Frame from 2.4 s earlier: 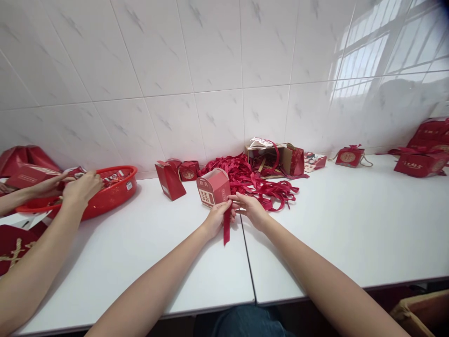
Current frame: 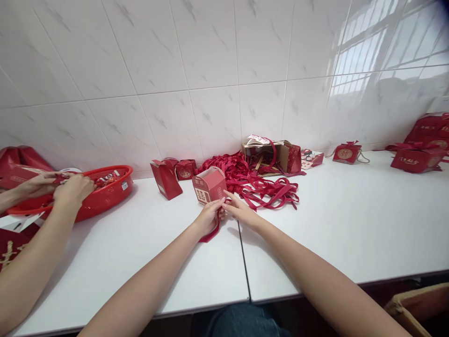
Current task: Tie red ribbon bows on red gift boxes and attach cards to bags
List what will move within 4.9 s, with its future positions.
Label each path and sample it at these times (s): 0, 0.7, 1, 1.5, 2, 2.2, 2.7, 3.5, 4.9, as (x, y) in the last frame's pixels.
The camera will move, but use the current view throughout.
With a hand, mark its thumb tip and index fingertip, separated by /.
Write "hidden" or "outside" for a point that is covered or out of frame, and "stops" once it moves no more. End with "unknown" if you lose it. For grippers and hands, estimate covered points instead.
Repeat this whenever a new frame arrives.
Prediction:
red satin ribbon: (217, 225) (217, 217) (215, 216) (240, 232) (244, 235) (244, 226) (250, 194) (252, 194) (245, 221)
left hand: (226, 200)/(227, 205) (224, 203)/(224, 209) (222, 203)/(221, 210) (226, 199)/(235, 227) (228, 200)/(228, 202) (218, 195)/(222, 198) (222, 200)/(209, 204) (224, 204)/(214, 209) (217, 199)/(215, 211)
right hand: (223, 205)/(221, 191) (229, 198)/(223, 191) (234, 198)/(229, 189) (243, 179)/(235, 206) (228, 193)/(230, 224) (232, 192)/(236, 212) (266, 178)/(277, 190) (262, 176)/(260, 172) (237, 217)/(236, 219)

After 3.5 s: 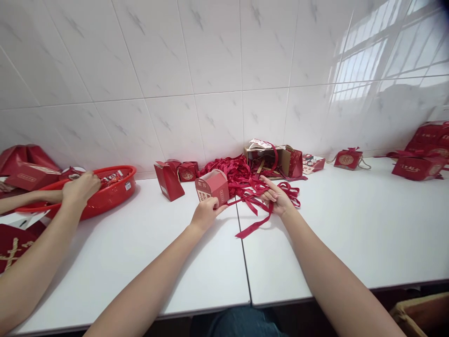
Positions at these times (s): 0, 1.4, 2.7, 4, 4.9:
red satin ribbon: (254, 198) (247, 224) (243, 224) (241, 194) (194, 214)
left hand: (226, 206)/(216, 212) (220, 201)/(218, 213) (238, 207)/(240, 209) (217, 198)/(213, 207) (157, 196)/(160, 195)
right hand: (265, 179)/(262, 176) (240, 220)/(238, 222) (232, 202)/(232, 201) (275, 184)/(275, 185) (276, 184)/(276, 185)

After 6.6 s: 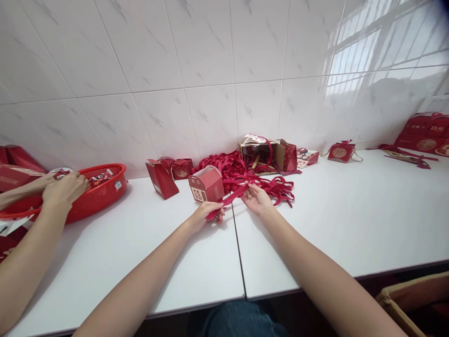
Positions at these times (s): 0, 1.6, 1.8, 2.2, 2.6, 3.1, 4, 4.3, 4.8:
red satin ribbon: (230, 198) (217, 185) (218, 185) (221, 183) (214, 188) (222, 193) (222, 201) (214, 209) (217, 212)
left hand: (224, 205)/(224, 215) (176, 192)/(172, 202) (174, 189)/(172, 196) (170, 188)/(173, 185) (160, 190)/(158, 200) (176, 187)/(170, 200) (184, 204)/(183, 205) (184, 207)/(184, 208) (189, 204)/(191, 202)

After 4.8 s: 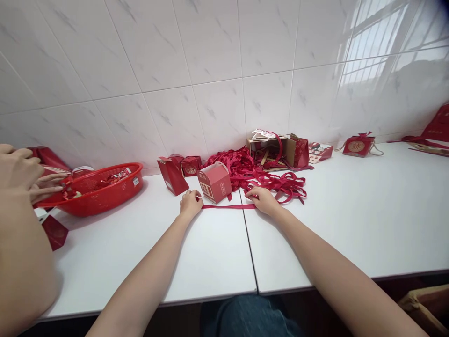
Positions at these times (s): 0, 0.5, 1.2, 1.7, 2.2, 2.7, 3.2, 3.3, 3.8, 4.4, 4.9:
red house-shaped gift box: (215, 183) (215, 183) (216, 182) (215, 181) (215, 180) (221, 183) (234, 192) (234, 192) (235, 192) (232, 193) (229, 190)
red satin ribbon: (226, 207) (227, 206) (228, 206) (227, 205) (227, 205) (232, 206) (231, 215) stops
left hand: (199, 200)/(201, 198) (202, 194)/(201, 189) (211, 190)/(200, 180) (215, 193)/(198, 179) (217, 193)/(200, 179) (220, 200)/(209, 182) (232, 208)/(229, 191) (232, 208)/(229, 191) (231, 209)/(229, 190) (228, 208)/(229, 194) (222, 174)/(223, 169)
right hand: (252, 197)/(244, 198) (254, 197)/(244, 196) (252, 199)/(243, 198) (251, 199)/(243, 199) (248, 200)/(242, 199) (250, 191)/(245, 187) stops

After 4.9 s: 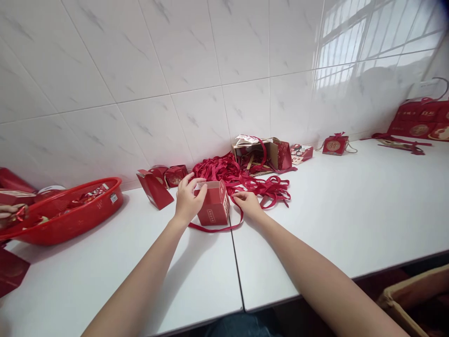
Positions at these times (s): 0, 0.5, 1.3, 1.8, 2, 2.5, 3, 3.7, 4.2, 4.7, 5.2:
red house-shaped gift box: (213, 203) (214, 206) (217, 214) (216, 215) (218, 216) (218, 220) (215, 220) (215, 225) (214, 227) (213, 228) (212, 230)
red satin ribbon: (219, 230) (232, 217) (234, 221) (233, 223) (234, 223) (229, 223) (222, 234) (219, 243) (228, 250) stops
left hand: (205, 186)/(206, 180) (217, 201)/(219, 189) (214, 206)/(221, 191) (215, 208)/(220, 188) (215, 209)/(222, 190) (219, 210)/(221, 189) (203, 193)/(188, 181) (217, 202)/(219, 202) unknown
right hand: (234, 198)/(231, 197) (234, 185)/(232, 181) (228, 192)/(229, 187) (223, 195)/(225, 190) (224, 194)/(225, 187) (222, 194)/(219, 195) (250, 162)/(247, 165) (226, 177)/(226, 186) (202, 196)/(205, 202) (201, 199)/(202, 206) (200, 201)/(203, 209)

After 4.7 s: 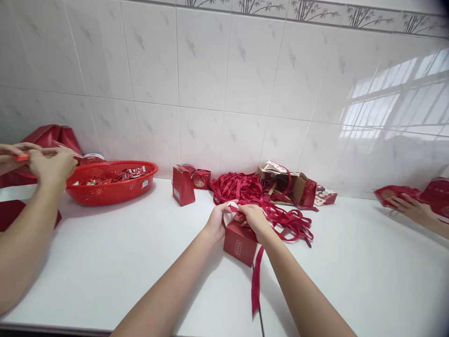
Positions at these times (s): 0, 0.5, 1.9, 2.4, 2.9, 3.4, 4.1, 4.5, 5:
red house-shaped gift box: (241, 240) (243, 240) (243, 236) (244, 236) (243, 236) (249, 239) (248, 244) (247, 243) (251, 271)
red satin ribbon: (257, 267) (257, 267) (258, 264) (264, 259) (264, 262) (271, 231) (254, 223) (263, 231) (277, 250)
left hand: (233, 211)/(240, 200) (234, 199)/(237, 210) (236, 211)/(233, 223) (211, 207)/(210, 209) (238, 203)/(238, 211) (239, 209)/(230, 214) (251, 224)/(242, 227) (239, 225)/(222, 228) (237, 246)/(230, 253)
right hand: (237, 208)/(236, 215) (236, 209)/(237, 218) (260, 210)/(258, 209) (264, 225)/(265, 220) (265, 225)/(264, 222) (277, 226)/(269, 220) (264, 231)/(253, 225) (275, 233)/(267, 234) (280, 253)/(283, 257)

